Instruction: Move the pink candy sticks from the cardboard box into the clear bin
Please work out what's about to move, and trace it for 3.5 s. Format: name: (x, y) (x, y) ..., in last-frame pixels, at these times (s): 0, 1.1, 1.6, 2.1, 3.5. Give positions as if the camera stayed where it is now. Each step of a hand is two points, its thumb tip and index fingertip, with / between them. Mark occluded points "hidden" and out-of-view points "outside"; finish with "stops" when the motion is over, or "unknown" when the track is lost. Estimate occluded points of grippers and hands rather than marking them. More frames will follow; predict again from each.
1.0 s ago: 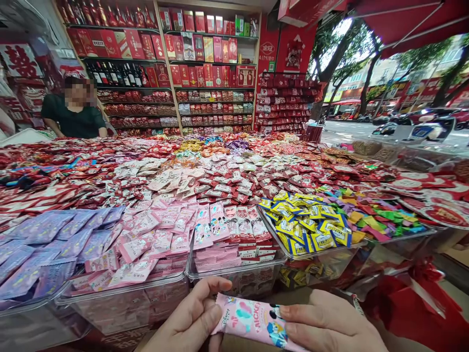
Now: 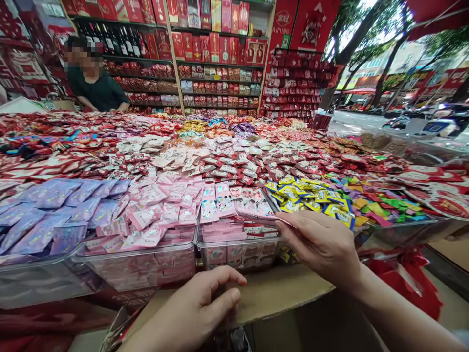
pink cartoon candy stick packet: (262, 217) (235, 196) stops
left hand: (242, 293)/(247, 290) (241, 305)/(247, 291) (242, 303)/(248, 289) (249, 299)/(252, 288) (271, 325)/(277, 297)
right hand: (285, 229)/(276, 219) (247, 213)/(237, 212) outside outside outside/(274, 340)

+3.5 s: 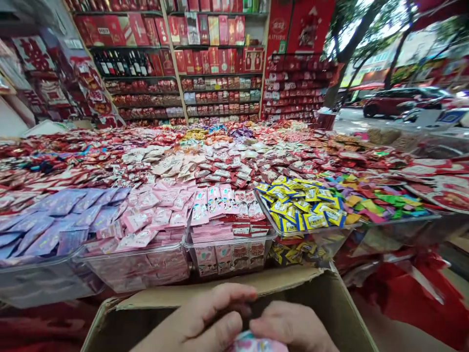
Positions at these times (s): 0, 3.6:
pink cartoon candy stick packet: (256, 343) (244, 349)
right hand: outside/(245, 335) outside/(262, 342)

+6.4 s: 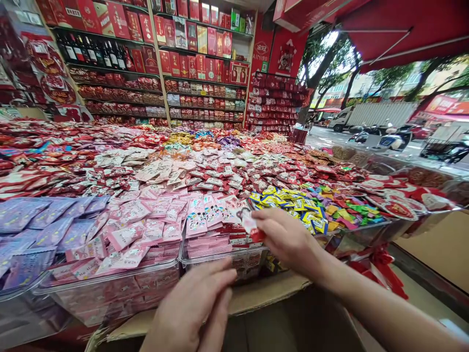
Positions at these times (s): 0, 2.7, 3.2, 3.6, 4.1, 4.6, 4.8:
white and red candy stick packet: hidden outside (221, 333) (218, 339) (221, 336) (228, 317) (233, 320)
right hand: (261, 233)/(255, 234) outside (251, 303)/(262, 307) (255, 344)/(237, 326) outside/(234, 345) (249, 299)/(242, 316) (245, 311)/(253, 339)

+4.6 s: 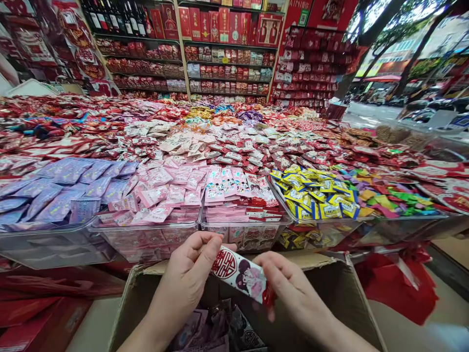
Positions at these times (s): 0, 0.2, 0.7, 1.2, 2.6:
white and red candy stick packet: (240, 274) (245, 277) (244, 282) (245, 281) (258, 186)
left hand: (222, 239)/(225, 242) (227, 237)/(230, 244) (227, 234)/(230, 243) (222, 227)/(218, 255) (257, 193)/(257, 186)
right hand: (261, 263)/(252, 275) (257, 272)/(262, 296) (260, 290)/(264, 310) (263, 286)/(268, 308) (265, 187)/(256, 179)

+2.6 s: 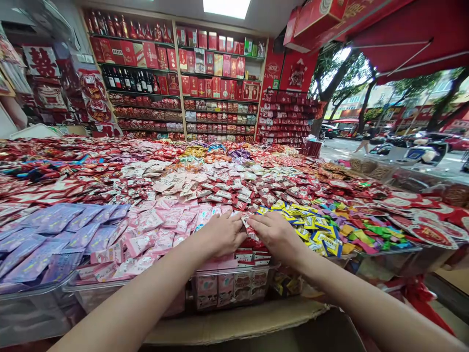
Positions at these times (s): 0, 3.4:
right hand: (254, 229)/(246, 221) (267, 277)/(256, 265)

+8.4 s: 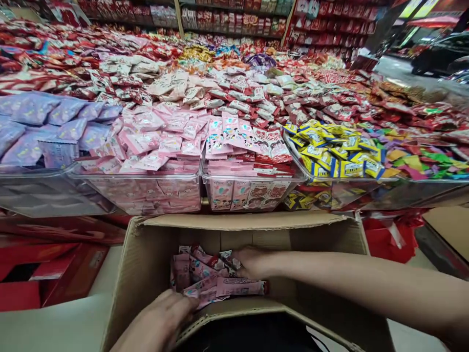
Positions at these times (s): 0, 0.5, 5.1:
bunch of pink candy stick packets: (220, 288) (216, 290) (200, 298)
white and red candy stick packet: (227, 261) (223, 267) (261, 289)
left hand: (189, 315)/(202, 313) (192, 297)/(195, 268) unknown
right hand: (239, 275)/(233, 264) (222, 269)/(222, 272) (238, 258)/(228, 251)

